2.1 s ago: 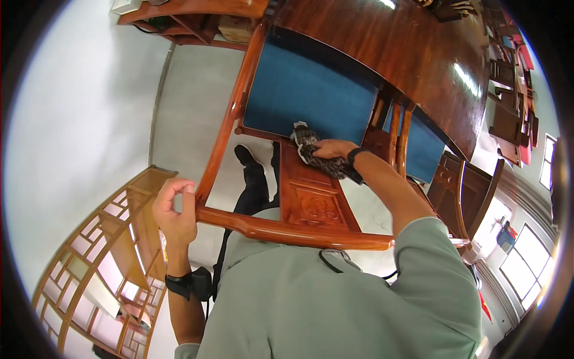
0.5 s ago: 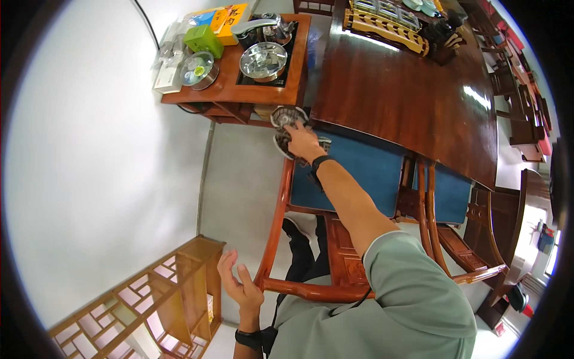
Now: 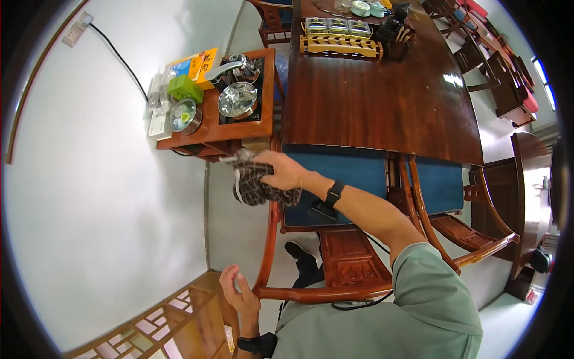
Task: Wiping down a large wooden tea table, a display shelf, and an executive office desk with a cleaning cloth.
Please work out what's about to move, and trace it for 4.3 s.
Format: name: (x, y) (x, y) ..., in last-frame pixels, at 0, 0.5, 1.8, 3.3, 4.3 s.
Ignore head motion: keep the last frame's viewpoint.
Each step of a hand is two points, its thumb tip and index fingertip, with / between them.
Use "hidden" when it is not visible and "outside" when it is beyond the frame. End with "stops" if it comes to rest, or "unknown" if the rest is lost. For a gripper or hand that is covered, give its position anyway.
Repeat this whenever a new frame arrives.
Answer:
brown checkered cleaning cloth: (260, 180) (289, 126) (296, 103) (354, 99) (439, 130)
right hand: (264, 180)/(251, 162) (291, 147)/(279, 135) (301, 116)/(290, 108) (352, 125)/(346, 111) (429, 139)/(434, 126)

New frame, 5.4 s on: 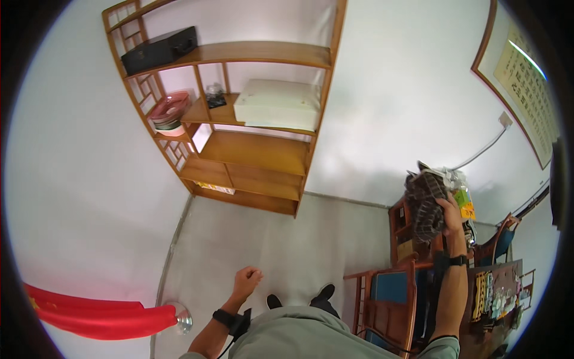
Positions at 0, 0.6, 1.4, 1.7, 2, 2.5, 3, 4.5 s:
brown checkered cleaning cloth: (427, 199) (244, 107) (196, 61) (194, 62) (190, 65) (200, 61) (275, 58) (270, 54)
left hand: (259, 272)/(261, 275) (205, 276)/(208, 276) (186, 209)/(189, 210) (173, 161)/(174, 161) (161, 106)/(161, 95) (172, 84)/(172, 71) (169, 82)/(168, 71) (176, 85)/(171, 72)
right hand: (437, 200)/(432, 191) (257, 89)/(250, 86) (200, 64)/(190, 56) (201, 63)/(186, 55) (194, 69)/(183, 66) (203, 68)/(198, 62) (278, 63)/(273, 55) (260, 45)/(262, 44)

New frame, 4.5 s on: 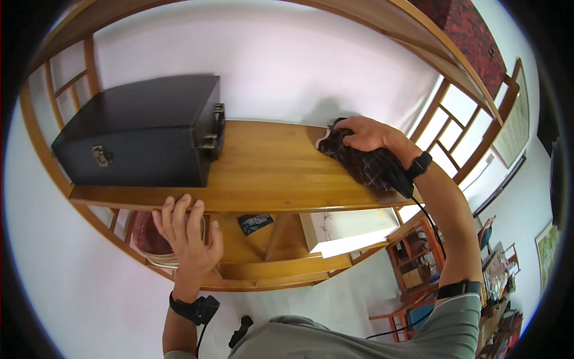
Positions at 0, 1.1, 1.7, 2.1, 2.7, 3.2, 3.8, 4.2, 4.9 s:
brown checkered cleaning cloth: (363, 160) (319, 196) (323, 322) (326, 289) (338, 258) (338, 253) (244, 274) (256, 268) (250, 251)
left hand: (208, 223)/(197, 202) (209, 224)/(204, 197) (207, 225)/(200, 200) (206, 294)/(206, 281) outside/(239, 356) outside outside outside outside
right hand: (346, 141)/(337, 131) (354, 220)/(333, 188) (331, 319)/(322, 311) (337, 286)/(334, 278) (342, 257)/(345, 242) (338, 257)/(341, 244) (250, 275)/(240, 262) (262, 269)/(253, 258) (243, 246)/(244, 233)

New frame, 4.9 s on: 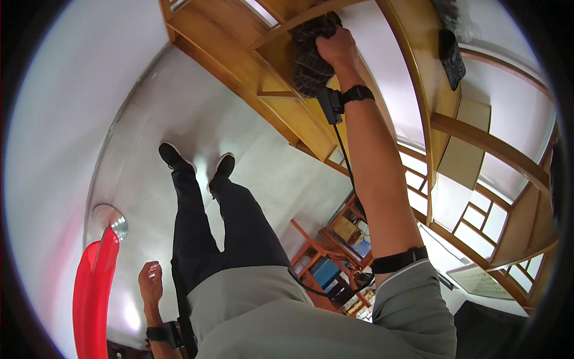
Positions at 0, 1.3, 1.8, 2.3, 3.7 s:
brown checkered cleaning cloth: (312, 54) (370, 167) (311, 188) (297, 103) (315, 123)
left hand: (158, 267)/(157, 263) (193, 261)/(192, 258) (206, 267)/(204, 264) (210, 274)/(206, 267) (198, 273)/(196, 269)
right hand: (317, 40)/(330, 31) (378, 169)/(382, 167) (325, 186)/(323, 178) (296, 102)/(312, 93) (315, 127)/(326, 117)

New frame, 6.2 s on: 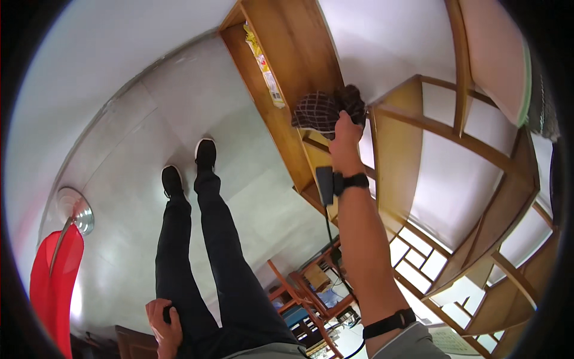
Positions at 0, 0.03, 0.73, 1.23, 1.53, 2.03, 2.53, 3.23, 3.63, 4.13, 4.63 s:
brown checkered cleaning cloth: (327, 109) (330, 111) (302, 120) (319, 112) (314, 109) (291, 42) (244, 31) (270, 140) (218, 208) (261, 284) (314, 354)
left hand: (172, 311)/(169, 306) (172, 311)/(169, 305) (186, 310)/(183, 306) (188, 306)/(186, 301) (192, 305)/(189, 302) (195, 304)/(193, 301) (196, 305)/(195, 301) (186, 308)/(183, 304) (164, 304)/(158, 296) (228, 326)/(222, 282) outside
right hand: (340, 113)/(346, 116) (338, 113)/(345, 117) (301, 122)/(318, 119) (333, 112)/(341, 107) (333, 103)/(338, 98) (302, 24)/(310, 18) (257, 14)/(272, 6) (273, 134)/(288, 123) (231, 193)/(231, 185) (282, 279)/(277, 257) (333, 346)/(329, 337)

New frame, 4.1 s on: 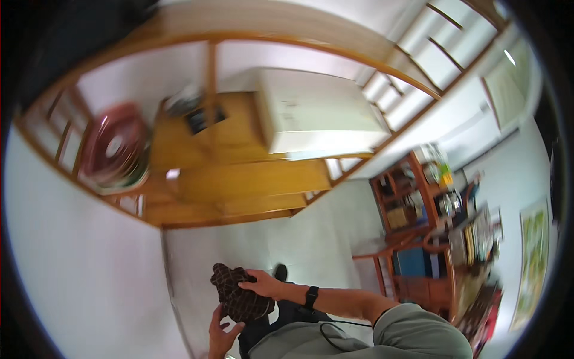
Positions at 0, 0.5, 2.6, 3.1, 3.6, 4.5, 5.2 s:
brown checkered cleaning cloth: (240, 293) (321, 304) outside outside outside outside hidden
left hand: (242, 323)/(221, 306) (305, 325)/(301, 309) unknown
right hand: (240, 283)/(238, 277) (331, 285)/(321, 282) outside outside outside unknown

